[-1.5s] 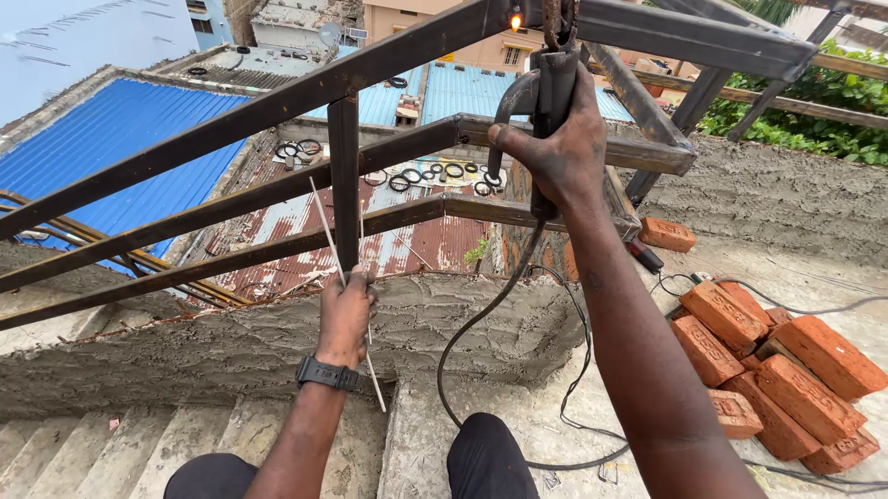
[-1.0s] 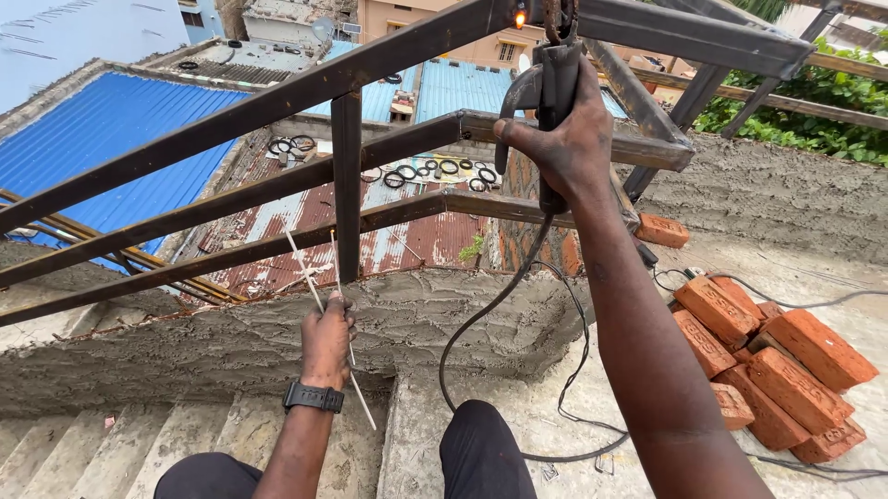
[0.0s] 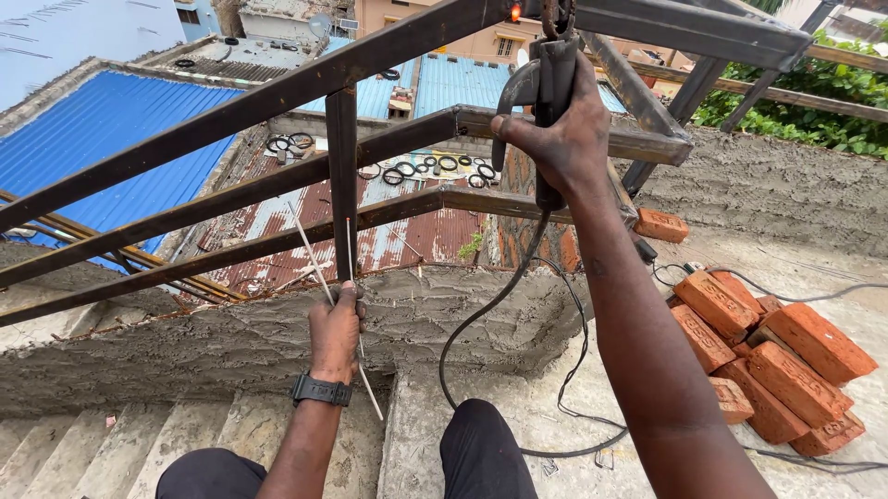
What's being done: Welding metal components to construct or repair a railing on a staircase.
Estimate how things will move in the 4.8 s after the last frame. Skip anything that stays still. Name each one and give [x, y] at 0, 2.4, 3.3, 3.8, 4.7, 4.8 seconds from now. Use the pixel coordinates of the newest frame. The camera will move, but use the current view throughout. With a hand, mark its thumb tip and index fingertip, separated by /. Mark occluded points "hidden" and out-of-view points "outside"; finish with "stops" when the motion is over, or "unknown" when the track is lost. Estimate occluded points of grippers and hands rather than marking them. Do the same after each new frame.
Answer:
black welding electrode holder: [552, 97] [554, 44] [489, 154] [496, 186] [454, 136] [457, 136]
long welding rod: [334, 310] outside outside [204, 125] [382, 132] [386, 129]
short welding rod: [354, 287] hidden hidden [226, 122] [411, 122] [412, 121]
left hand: [351, 287]/[362, 298] outside outside [212, 134]/[218, 155] [403, 125]/[404, 139] [403, 122]/[406, 137]
right hand: [503, 121]/[559, 54] [504, 33]/[616, 41] [424, 146]/[531, 155] [422, 168]/[501, 199] [389, 132]/[489, 139] [401, 132]/[496, 134]

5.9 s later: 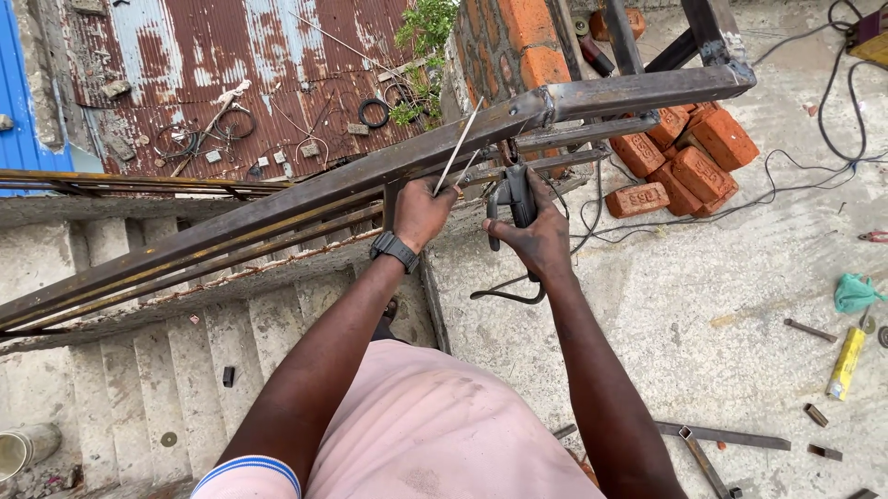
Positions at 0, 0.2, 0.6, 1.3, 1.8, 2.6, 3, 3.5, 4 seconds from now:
long welding rod: [444, 175] [445, 175] [446, 174] [446, 173] [452, 177] [426, 209] [390, 247] [309, 298] [280, 345]
short welding rod: [459, 179] [460, 178] [458, 180] [456, 176] [456, 177] [438, 200] [408, 229] hidden hidden
left hand: [454, 190]/[449, 186] [454, 190]/[449, 188] [452, 193]/[449, 195] [449, 190]/[447, 184] [452, 195]/[447, 186] [433, 219]/[425, 220] [398, 249]/[395, 247] [314, 306]/[306, 306] [288, 353]/[279, 359]

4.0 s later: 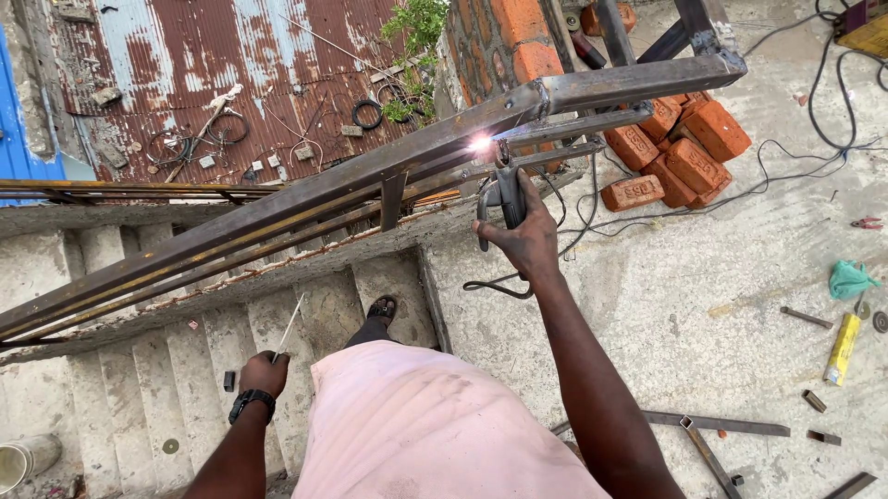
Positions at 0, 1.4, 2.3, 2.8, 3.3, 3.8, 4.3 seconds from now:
black welding electrode holder: [509, 200] [548, 246] [590, 318] [581, 347] [570, 349] [604, 383] [513, 464]
long welding rod: [280, 347] [287, 332] [488, 272] [474, 324] [461, 332] [494, 313] [440, 357]
short welding rod: hidden hidden [504, 271] hidden hidden hidden [445, 302]
left hand: [288, 354]/[279, 361] [294, 340]/[289, 345] [500, 282]/[489, 286] [501, 329]/[483, 325] [491, 331]/[480, 325] [471, 301]/[463, 295] [414, 310]/[410, 310]
right hand: [473, 228]/[525, 172] [541, 249]/[560, 221] [572, 333]/[592, 327] [571, 368]/[577, 343] [564, 372]/[567, 340] [601, 413]/[595, 356] [503, 493]/[524, 438]

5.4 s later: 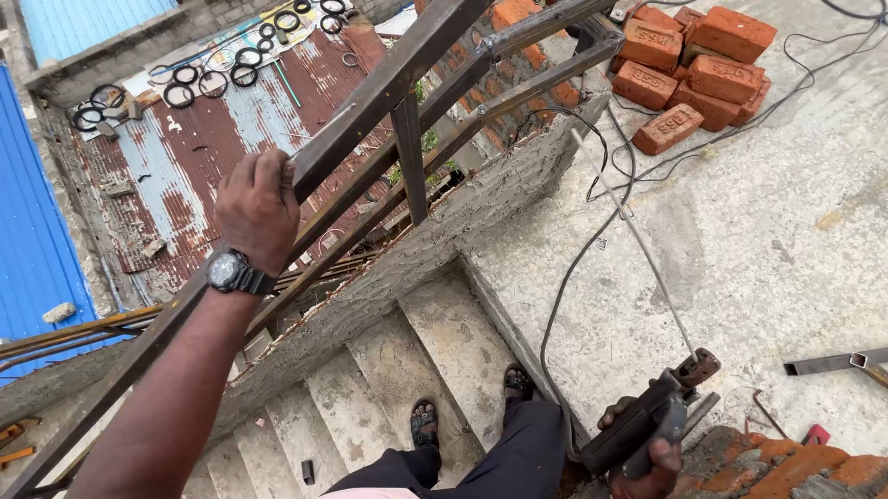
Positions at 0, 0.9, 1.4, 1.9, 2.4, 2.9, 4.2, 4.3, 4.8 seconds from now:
black welding electrode holder: [649, 416] [619, 341] [617, 278] [559, 303] [501, 314] [483, 295] [473, 302] [470, 301] [452, 293]
long welding rod: [648, 259] [639, 219] [660, 180] [614, 272] [543, 214] [524, 187] [504, 200] [495, 193] [472, 190]
short welding rod: hidden hidden [294, 160] [302, 157] [310, 153] [317, 150] [309, 147] stops
right hand: [651, 431]/[648, 387] [612, 342]/[606, 334] [612, 288]/[611, 269] [555, 303]/[568, 292] [467, 321]/[513, 298] [444, 299]/[490, 280] [431, 305]/[476, 290] [428, 304]/[474, 290] [414, 297]/[461, 281]

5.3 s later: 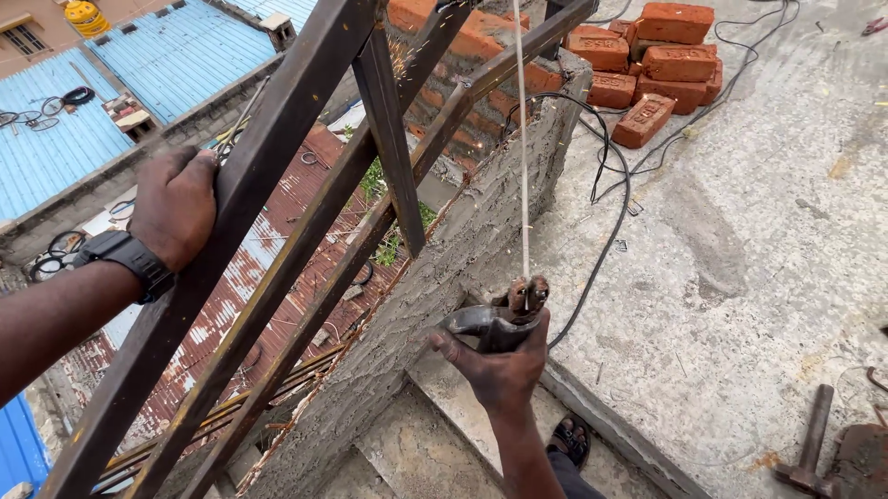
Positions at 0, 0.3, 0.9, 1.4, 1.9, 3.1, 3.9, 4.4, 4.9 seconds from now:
black welding electrode holder: [511, 319] [513, 296] [511, 293] [510, 295] [510, 297] [524, 293] [509, 298] stops
long welding rod: [523, 136] [510, 121] [506, 119] [506, 120] [505, 124] [525, 117] [502, 125] [495, 124] [503, 120]
right hand: [435, 340]/[504, 298] [452, 321]/[511, 276] [450, 319]/[510, 274] [448, 320]/[504, 278] [448, 321]/[506, 276] [465, 316]/[518, 275] [451, 321]/[508, 275] stops

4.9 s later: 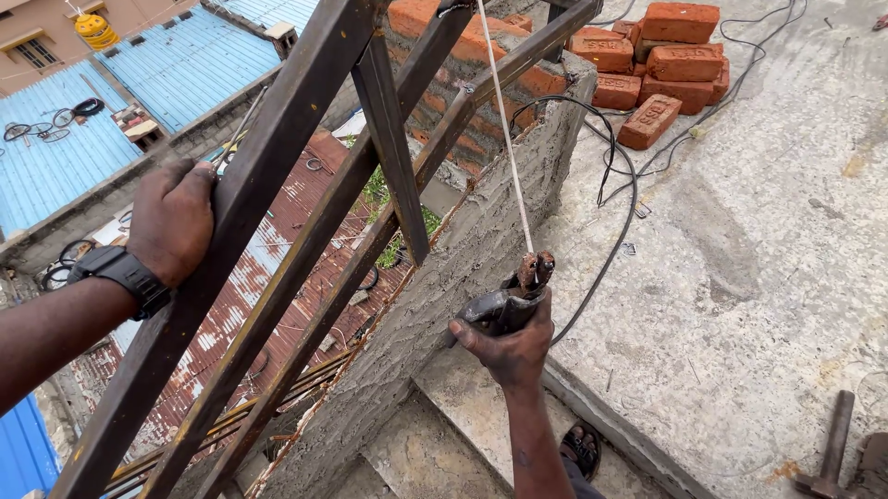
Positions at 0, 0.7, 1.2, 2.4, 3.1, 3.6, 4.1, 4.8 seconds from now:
short welding rod: [240, 128] [241, 128] [255, 140] [246, 132] stops
left hand: [202, 160]/[217, 184] [203, 162]/[218, 191] [220, 171]/[227, 182] [210, 169]/[227, 195] stops

